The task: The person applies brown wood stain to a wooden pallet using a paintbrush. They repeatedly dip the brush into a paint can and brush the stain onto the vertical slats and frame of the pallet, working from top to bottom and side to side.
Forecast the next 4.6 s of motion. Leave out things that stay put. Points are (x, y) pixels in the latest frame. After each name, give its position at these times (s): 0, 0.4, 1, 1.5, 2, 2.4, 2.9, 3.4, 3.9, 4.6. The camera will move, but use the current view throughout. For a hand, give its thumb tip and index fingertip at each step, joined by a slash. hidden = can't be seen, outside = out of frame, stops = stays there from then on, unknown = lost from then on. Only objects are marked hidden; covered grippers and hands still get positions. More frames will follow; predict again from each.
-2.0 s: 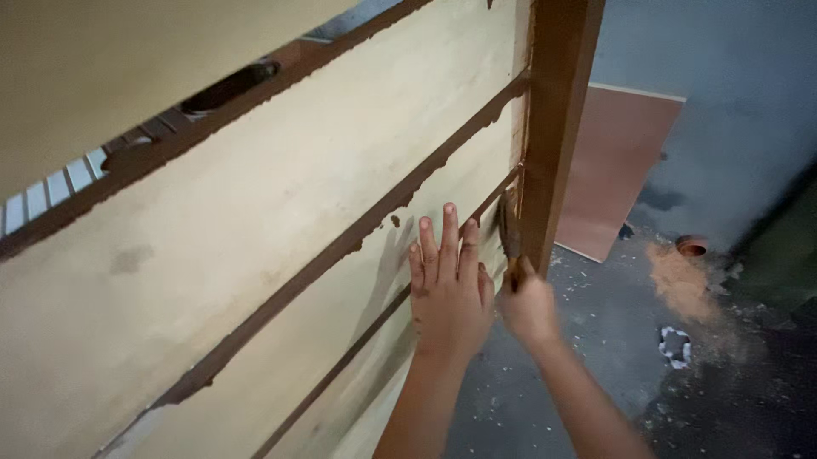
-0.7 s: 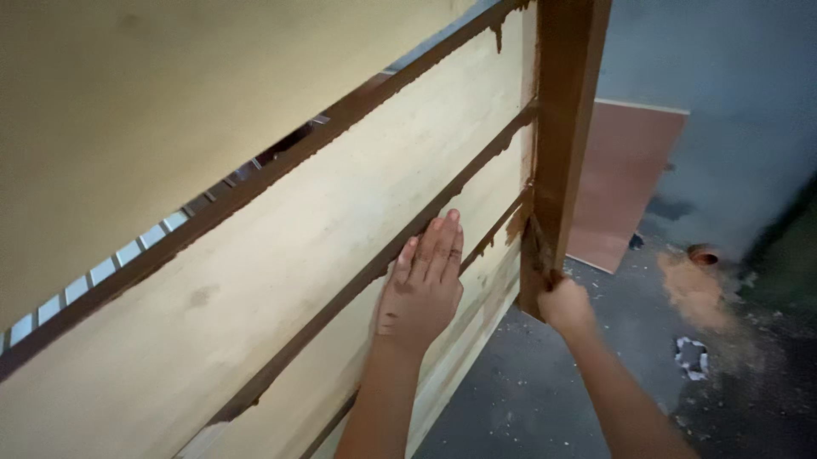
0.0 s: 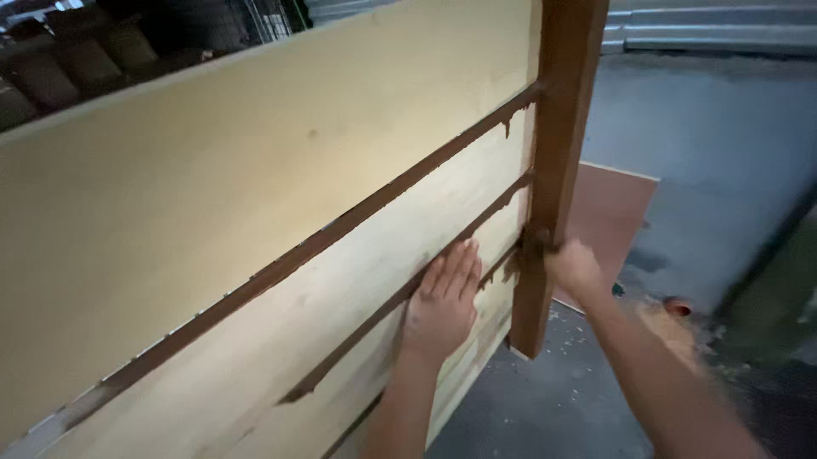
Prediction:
paintbrush with orange handle: (544, 249) (575, 86) (560, 106) (545, 66) outside (562, 54) (561, 24) outside (544, 223) (548, 202)
left hand: (471, 298)/(475, 254) (468, 228)/(472, 180) (445, 175)/(443, 123) (406, 124)/(401, 60) (414, 114)/(404, 46) (420, 112)/(409, 38) (417, 113)/(407, 40) (417, 110)/(410, 40) (447, 159)/(434, 101) (458, 216)/(448, 166)
right hand: (541, 251)/(555, 254) (578, 94)/(579, 95) (559, 146)/(570, 110) (544, 125)/(562, 57) (552, 58)/outside (567, 111)/(578, 53) (566, 83)/(580, 37) (587, 37)/outside (551, 257)/(558, 224) (559, 234)/(568, 223)

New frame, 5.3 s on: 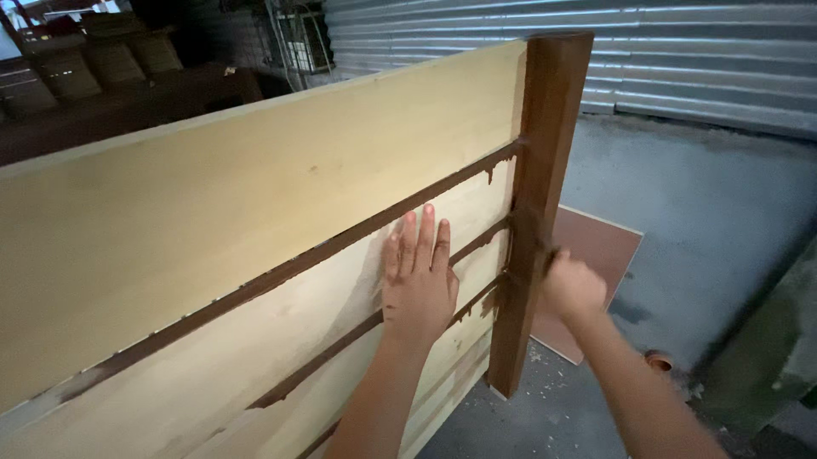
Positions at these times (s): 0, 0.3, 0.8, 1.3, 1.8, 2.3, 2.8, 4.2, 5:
paintbrush with orange handle: (544, 247) (540, 210) (564, 155) (532, 346) (539, 279) (545, 270) (534, 287) (528, 294) (536, 273)
left hand: (449, 268)/(442, 222) (449, 269)/(443, 225) (453, 278)/(447, 233) (462, 310)/(458, 269) (466, 298)/(460, 254) (473, 291)/(464, 246) (473, 287)/(465, 242) (472, 297)/(465, 253) (452, 293)/(445, 250)
right hand: (554, 271)/(564, 261) (543, 250)/(553, 230) (560, 196)/(575, 178) (530, 360)/(541, 357) (532, 300)/(556, 290) (552, 285)/(566, 289) (537, 299)/(549, 302) (531, 315)/(542, 304) (536, 287)/(549, 292)

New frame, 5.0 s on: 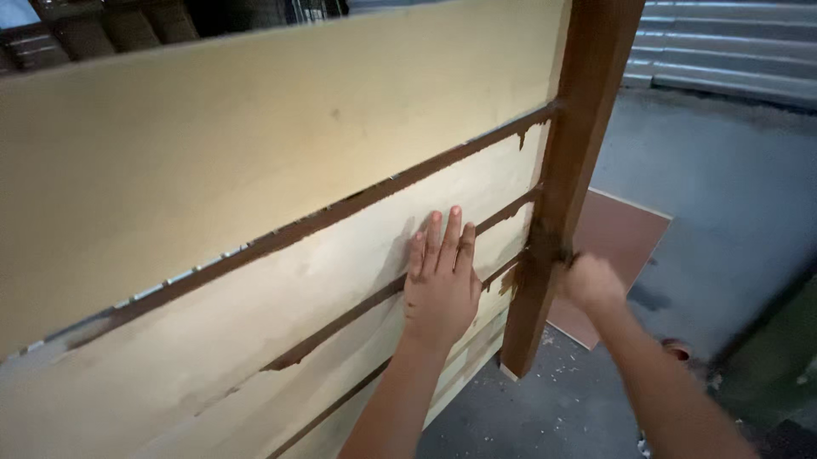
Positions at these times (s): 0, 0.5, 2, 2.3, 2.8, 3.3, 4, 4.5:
paintbrush with orange handle: (559, 252) (557, 263) (547, 327) (557, 289) (540, 327) (554, 342) (536, 337) (554, 291)
left hand: (472, 268)/(467, 223) (480, 289)/(476, 245) (492, 324)/(487, 285) (501, 305)/(495, 266) (504, 328)/(499, 287) (494, 324)/(488, 285) (486, 329)/(483, 292) (492, 326)/(490, 287)
right hand: (559, 267)/(572, 273) (557, 278)/(567, 281) (541, 321)/(550, 331) (558, 304)/(565, 309) (546, 332)/(556, 332) (553, 345)/(564, 340) (538, 344)/(546, 342) (548, 324)/(564, 302)

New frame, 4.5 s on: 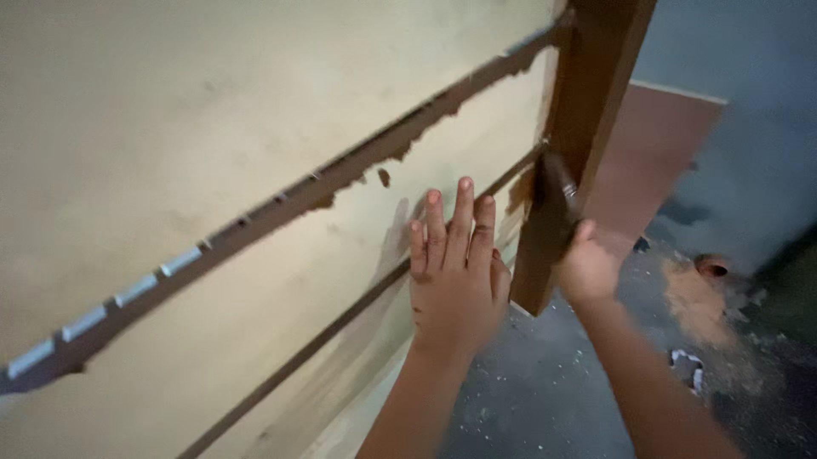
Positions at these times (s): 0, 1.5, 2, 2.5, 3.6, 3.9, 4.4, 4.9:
paintbrush with orange handle: (572, 204) (550, 240) (478, 314) (546, 239) (520, 217) (414, 301) (497, 227) (430, 283)
left hand: (491, 254)/(485, 199) (478, 290)/(463, 237) (447, 278)/(431, 225) (436, 267)/(418, 216) (349, 331)/(304, 291) (340, 336)/(291, 295) (342, 334)/(296, 291) (288, 375)/(230, 330)
right hand: (565, 246)/(586, 217) (541, 258)/(546, 262) (490, 340)/(491, 331) (546, 252)/(550, 251) (518, 226)/(520, 224) (419, 334)/(420, 328) (507, 243)/(511, 243) (424, 305)/(430, 308)

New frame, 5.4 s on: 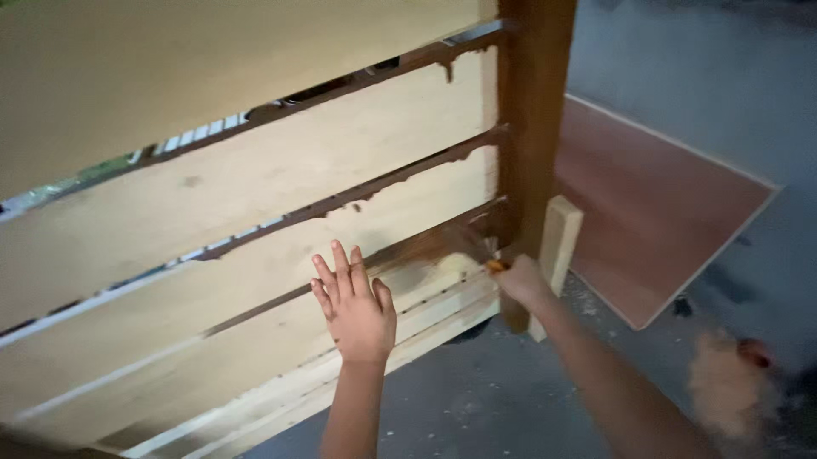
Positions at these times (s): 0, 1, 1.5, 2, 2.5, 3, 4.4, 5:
paintbrush with orange handle: (486, 260) (427, 285) (437, 291) (479, 276) (381, 338) (516, 275) (620, 106) (507, 63)
left hand: (374, 284)/(353, 250) (337, 304)/(308, 275) (331, 309)/(302, 278) (343, 314)/(316, 284) (333, 334)/(303, 303) (356, 329)/(327, 298) (552, 136)/(521, 105) (446, 88)/(409, 79)
right hand: (486, 272)/(501, 276) (428, 301)/(438, 303) (426, 301)/(435, 298) (479, 291)/(499, 287) (378, 348)/(384, 346) (509, 284)/(520, 293) (644, 121)/(627, 120) (532, 78)/(520, 78)

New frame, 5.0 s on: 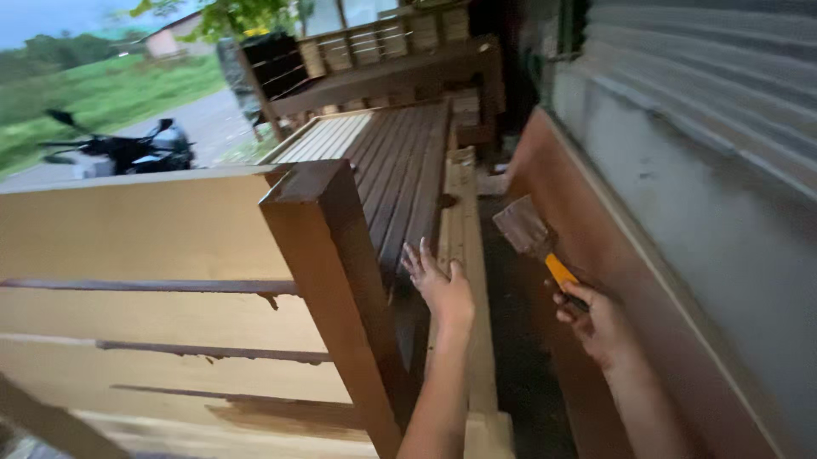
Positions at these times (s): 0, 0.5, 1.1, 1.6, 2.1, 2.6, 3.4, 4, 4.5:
paintbrush with orange handle: (548, 255) (432, 221) (386, 197) (318, 203) (303, 205) (341, 187) (536, 211) (588, 374) outside
Davies wood stain can: hidden (323, 229) (311, 227) (303, 234) (299, 248) (327, 240) (470, 284) outside outside
left hand: (454, 264)/(420, 241) (368, 246)/(334, 243) (304, 244)/(284, 248) (254, 234)/(238, 245) (242, 248)/(246, 238) (265, 247)/(278, 224) (395, 263)/(414, 238) (392, 423)/(425, 393) outside
right hand: (569, 286)/(560, 275) (449, 234)/(437, 227) (390, 211)/(386, 216) (321, 206)/(312, 213) (308, 212)/(294, 219) (345, 198)/(332, 207) (530, 228)/(509, 223) (582, 408)/(558, 382) outside

